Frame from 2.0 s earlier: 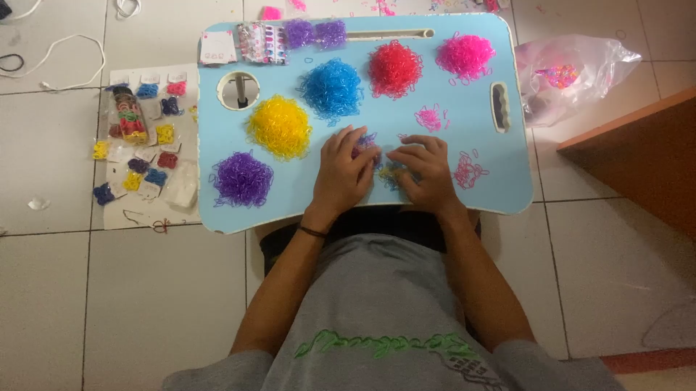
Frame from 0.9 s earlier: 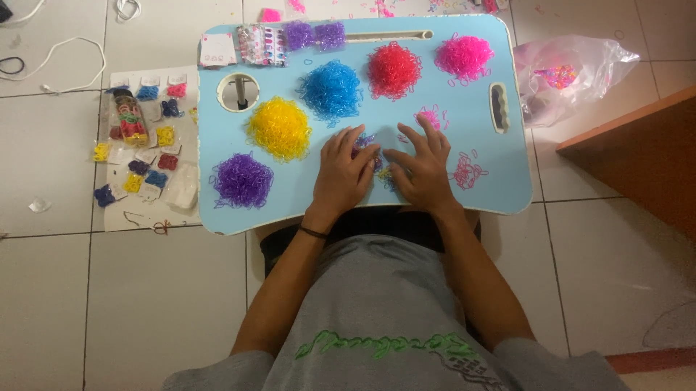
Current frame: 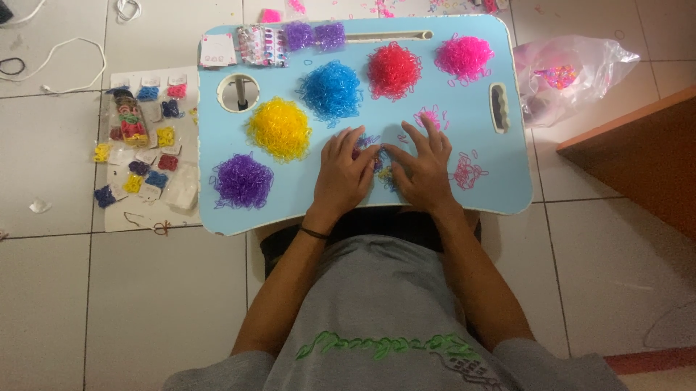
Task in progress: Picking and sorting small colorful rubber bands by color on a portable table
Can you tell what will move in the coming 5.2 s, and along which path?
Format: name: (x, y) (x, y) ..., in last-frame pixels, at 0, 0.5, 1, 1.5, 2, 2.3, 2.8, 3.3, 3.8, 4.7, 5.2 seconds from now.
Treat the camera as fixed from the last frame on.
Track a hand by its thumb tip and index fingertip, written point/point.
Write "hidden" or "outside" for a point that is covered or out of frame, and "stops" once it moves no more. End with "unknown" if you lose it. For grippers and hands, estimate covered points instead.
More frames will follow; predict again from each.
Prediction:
right hand: (395, 160)/(385, 148) (403, 157)/(395, 147) (403, 157)/(392, 146) (397, 157)/(387, 145) (394, 159)/(383, 145) (393, 161)/(384, 154) (408, 156)/(398, 150) (397, 163)/(386, 160) stops

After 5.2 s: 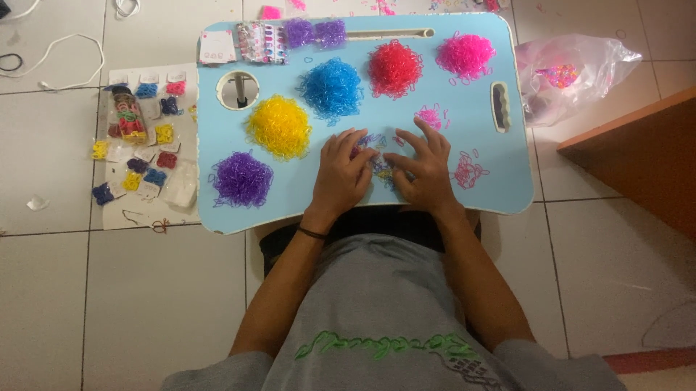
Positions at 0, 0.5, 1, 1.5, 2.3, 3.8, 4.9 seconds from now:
left hand: (369, 162)/(375, 154) (369, 161)/(376, 155) (369, 161)/(377, 154) (371, 164)/(376, 161) (369, 162)/(380, 150) (374, 164)/(376, 157) (351, 154)/(363, 152)

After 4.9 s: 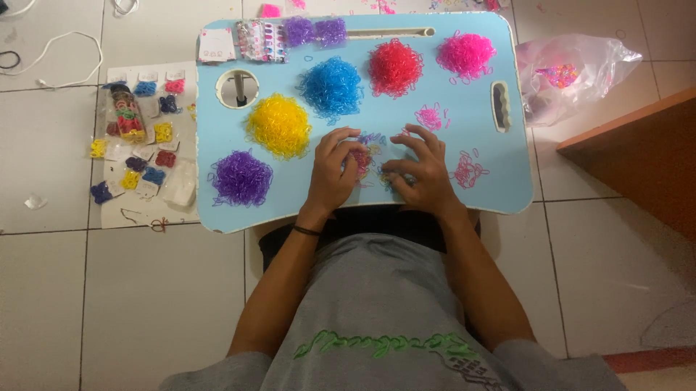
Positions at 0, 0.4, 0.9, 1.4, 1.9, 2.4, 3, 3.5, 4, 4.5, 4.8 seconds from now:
left hand: (351, 153)/(364, 151) (355, 154)/(363, 155) (378, 167)/(378, 159) (375, 162)/(374, 157) (370, 159)/(373, 153) (366, 156)/(369, 152) (373, 165)/(378, 159) (365, 157)/(369, 151) (368, 159)/(368, 152) (367, 156)/(369, 151) (374, 162)/(373, 154)
right hand: (393, 172)/(383, 167) (405, 167)/(393, 164) (392, 166)/(392, 162) (415, 142)/(415, 140) (421, 153)/(413, 148) (420, 157)/(405, 144) (396, 164)/(384, 145) (397, 169)/(386, 152) (393, 172)/(386, 164) (392, 169)/(385, 158) (390, 165)/(382, 155)

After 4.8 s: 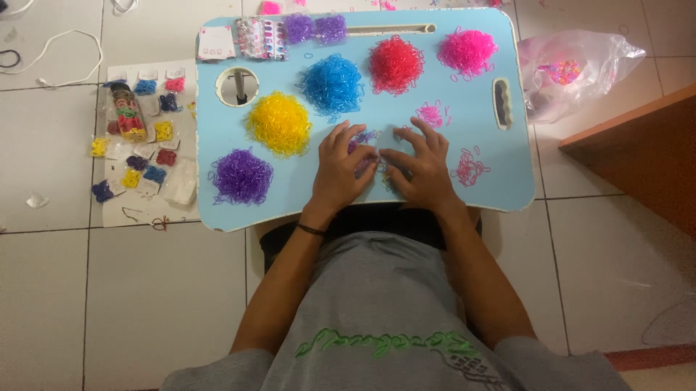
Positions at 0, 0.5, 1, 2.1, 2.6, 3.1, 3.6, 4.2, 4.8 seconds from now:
left hand: (375, 160)/(374, 152) (371, 155)/(370, 150) (366, 155)/(371, 153) (363, 158)/(371, 149) (377, 167)/(388, 153) (376, 164)/(385, 149) stops
right hand: (390, 163)/(383, 153) (394, 159)/(384, 150) (395, 161)/(380, 154) (420, 153)/(402, 136) (434, 149)/(418, 133) (421, 134)/(410, 126) (401, 150)/(386, 137) (431, 156)/(425, 147) (438, 172)/(438, 153)

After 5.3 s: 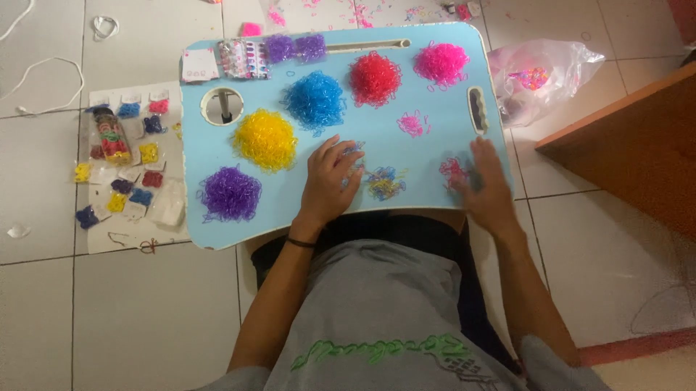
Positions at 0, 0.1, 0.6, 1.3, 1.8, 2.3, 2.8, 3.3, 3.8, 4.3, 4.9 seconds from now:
left hand: (359, 170)/(362, 155) (355, 166)/(359, 151) (343, 158)/(345, 146) (348, 162)/(351, 157) (347, 163)/(349, 155) (346, 162)/(348, 151) (349, 163)/(349, 150) (353, 163)/(354, 150) (354, 165)/(354, 156) (357, 168)/(359, 162) (356, 168)/(360, 159)
right hand: (453, 176)/(472, 144) (431, 182)/(458, 146) (434, 152)/(440, 136) (370, 164)/(376, 164) (460, 157)/(464, 158) (443, 177)/(444, 167) (359, 169)/(351, 145) (367, 179)/(366, 153) (362, 181)/(361, 156) (362, 180)/(363, 157) (366, 177)/(366, 161)

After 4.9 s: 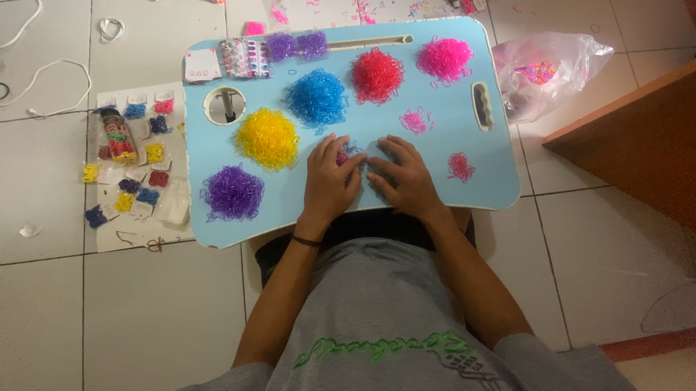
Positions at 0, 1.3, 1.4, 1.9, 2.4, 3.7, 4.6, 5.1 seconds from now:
left hand: (359, 166)/(363, 156) (357, 164)/(362, 148) (357, 163)/(361, 148) (354, 163)/(358, 148) (346, 158)/(349, 144) (352, 161)/(352, 151) (353, 157)/(351, 157) (351, 157)/(350, 151)
right hand: (368, 175)/(368, 158) (366, 177)/(369, 155) (369, 173)/(373, 153) (448, 171)/(454, 161) (365, 199)/(382, 151) (360, 179)/(360, 149) (360, 176)/(364, 160) (370, 165)/(371, 155)

